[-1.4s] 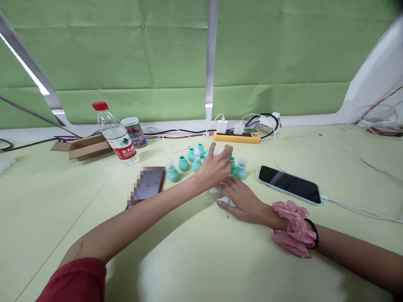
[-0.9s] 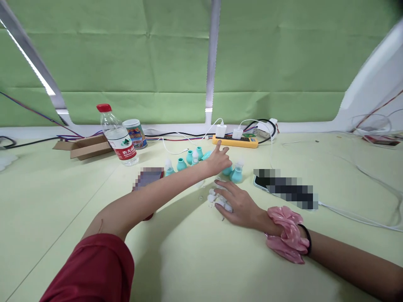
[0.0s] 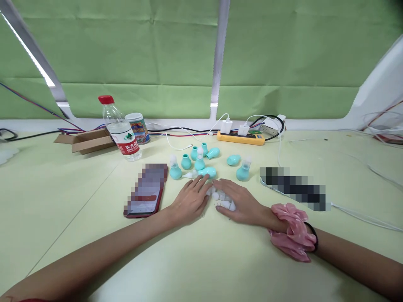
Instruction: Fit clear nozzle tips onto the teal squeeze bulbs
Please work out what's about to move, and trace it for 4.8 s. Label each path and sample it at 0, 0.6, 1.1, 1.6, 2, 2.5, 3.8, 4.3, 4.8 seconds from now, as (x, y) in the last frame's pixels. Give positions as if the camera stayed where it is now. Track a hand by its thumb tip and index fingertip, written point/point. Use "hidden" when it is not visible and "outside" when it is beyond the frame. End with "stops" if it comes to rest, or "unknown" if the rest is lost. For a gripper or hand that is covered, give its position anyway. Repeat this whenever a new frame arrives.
clear plastic nozzle connector: hidden hidden hidden hidden hidden hidden (203, 187) (202, 195) (199, 197)
pile of translucent nozzle parts: (221, 199) (220, 208) (214, 198) (210, 198) (200, 191) (213, 197) stops
left hand: (208, 198)/(214, 187) (207, 196)/(211, 186) (201, 214)/(201, 210) (201, 217)/(200, 218) (201, 209)/(200, 207) (196, 199)/(200, 198) (191, 199)/(195, 195) (192, 202)/(196, 194) (193, 203)/(196, 193)
right hand: (219, 208)/(213, 186) (219, 218)/(209, 193) (215, 207)/(209, 194) (210, 208)/(204, 197) (211, 219)/(204, 203) (206, 243)/(198, 238) (202, 192)/(200, 184) (201, 201)/(199, 194) (199, 203)/(197, 195)

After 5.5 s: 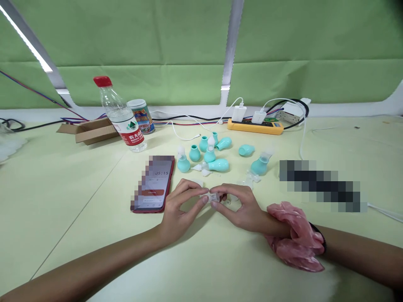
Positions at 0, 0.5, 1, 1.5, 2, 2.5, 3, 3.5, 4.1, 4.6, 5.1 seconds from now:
clear plastic nozzle connector: (213, 197) (213, 197) (213, 199) (215, 196) (216, 200) (218, 199) (211, 209) (212, 213) (205, 199) (204, 201) (200, 202)
left hand: (205, 200)/(210, 193) (203, 201)/(212, 195) (205, 206)/(213, 203) (212, 203)/(216, 194) (209, 204)/(215, 201) (207, 207)/(223, 199) (216, 220)/(223, 204) (218, 224)/(224, 213) (214, 209)/(215, 196) (215, 211)/(214, 200) (210, 208)/(212, 201)
right hand: (214, 205)/(210, 195) (214, 201)/(212, 194) (214, 204)/(212, 198) (216, 204)/(214, 194) (216, 205)/(213, 197) (218, 203)/(215, 198) (219, 216)/(209, 203) (221, 224)/(210, 210) (224, 195)/(214, 179) (197, 150)/(198, 152) (192, 153)/(194, 149)

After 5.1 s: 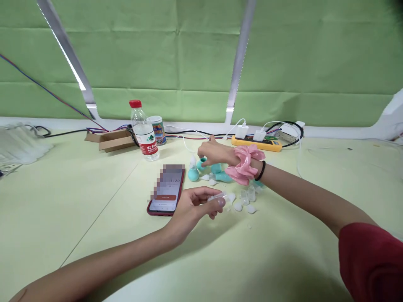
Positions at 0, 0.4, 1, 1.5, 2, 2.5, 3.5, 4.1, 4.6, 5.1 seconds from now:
teal squeeze bulb: (201, 165) (242, 159) (256, 205) (253, 202) (257, 205) (254, 209) (250, 215) (215, 208) (210, 225) (209, 218)
teal bulb with white nozzle: (220, 177) (220, 177) (220, 177) (220, 177) (220, 177) (220, 177) (220, 177) (220, 177) (225, 179) (233, 175)
clear plastic nozzle connector: (217, 199) (217, 198) (224, 206) (223, 203) (228, 205) (229, 211) (231, 219) (216, 185) (220, 207) (218, 207)
left hand: (225, 202)/(226, 199) (227, 207)/(225, 194) (235, 213)/(235, 200) (230, 212)/(228, 200) (231, 215)/(232, 200) (227, 218)/(240, 208) (232, 225)/(248, 213) (223, 192)/(225, 187) (228, 213)/(225, 214) (224, 211)/(222, 211)
right hand: (204, 163)/(205, 160) (250, 163)/(259, 156) (249, 213)/(243, 202) (246, 210)/(243, 198) (243, 209)/(246, 199) (241, 212)/(244, 205) (239, 229)/(240, 212) (244, 171)/(239, 154) (230, 181)/(227, 178) (234, 174)/(236, 171)

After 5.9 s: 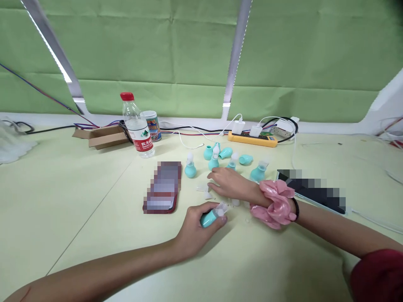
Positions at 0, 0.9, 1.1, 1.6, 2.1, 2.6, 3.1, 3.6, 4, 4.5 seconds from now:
teal squeeze bulb: (208, 219) (206, 214) (206, 215) (206, 214) (208, 175) stops
clear plastic nozzle connector: (221, 210) (217, 204) (217, 205) (217, 204) (210, 165) stops
white pointed nozzle tip: hidden (223, 197) (222, 199) (221, 198) (211, 158) stops
clear plastic nozzle connector: hidden hidden hidden hidden hidden hidden (237, 183) (244, 182) (240, 218) (240, 205)
left hand: (226, 218)/(226, 216) (223, 210)/(219, 220) (222, 210)/(218, 221) (220, 212)/(222, 200) (207, 201)/(214, 192) (217, 205)/(218, 197) (220, 198)/(221, 192) (225, 202)/(227, 198) (225, 200)/(226, 202) (238, 208)/(241, 203)
right hand: (210, 183)/(211, 186) (227, 199)/(224, 192) (225, 198)/(223, 193) (225, 198)/(224, 191) (209, 159)/(210, 158) (239, 189)/(233, 181) (244, 200)/(242, 194) (246, 191)/(244, 181) (245, 225)/(237, 215) (243, 211)/(236, 202)

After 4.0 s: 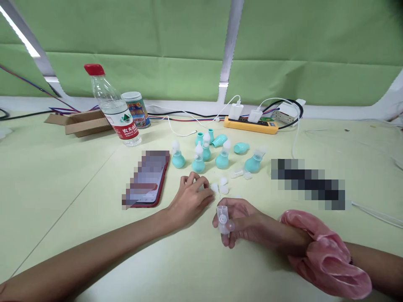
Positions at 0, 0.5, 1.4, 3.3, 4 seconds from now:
teal squeeze bulb: (220, 140) (220, 140) (220, 140) hidden (250, 191)
clear plastic nozzle connector: (223, 219) (224, 204) (227, 206) (211, 196) (213, 196)
left hand: (211, 195)/(213, 197) (221, 207)/(225, 203) (217, 207)/(227, 201) (221, 203)/(218, 193) (217, 205)/(216, 195)
right hand: (227, 229)/(221, 215) (227, 212)/(221, 200) (227, 209)/(224, 204) unknown

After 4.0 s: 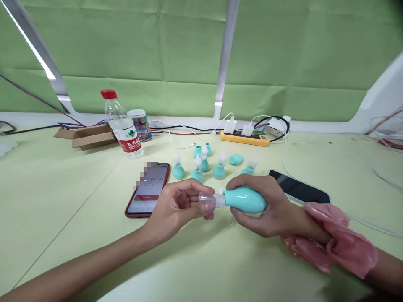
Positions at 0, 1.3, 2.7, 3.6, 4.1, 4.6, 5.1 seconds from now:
teal squeeze bulb: (246, 200) (228, 211) (191, 202) (194, 213) (194, 216) (193, 208) (231, 142)
clear plastic nozzle connector: (212, 200) (210, 194) (208, 198) (208, 204) (208, 203) (210, 197) (234, 131)
white pointed nozzle tip: hidden hidden (223, 195) (219, 202) (218, 199) (219, 195) (236, 124)
left hand: (215, 207)/(214, 199) (212, 211)/(214, 194) (211, 205)/(211, 208) (213, 211)/(211, 217) (212, 210)/(217, 211) (209, 205)/(216, 196) (195, 204)/(204, 196)
right hand: (237, 206)/(231, 196) (220, 243)/(208, 202) (225, 204)/(217, 197) (220, 209)/(211, 206) (218, 201)/(209, 199) (221, 194)/(219, 199) (235, 117)/(241, 129)

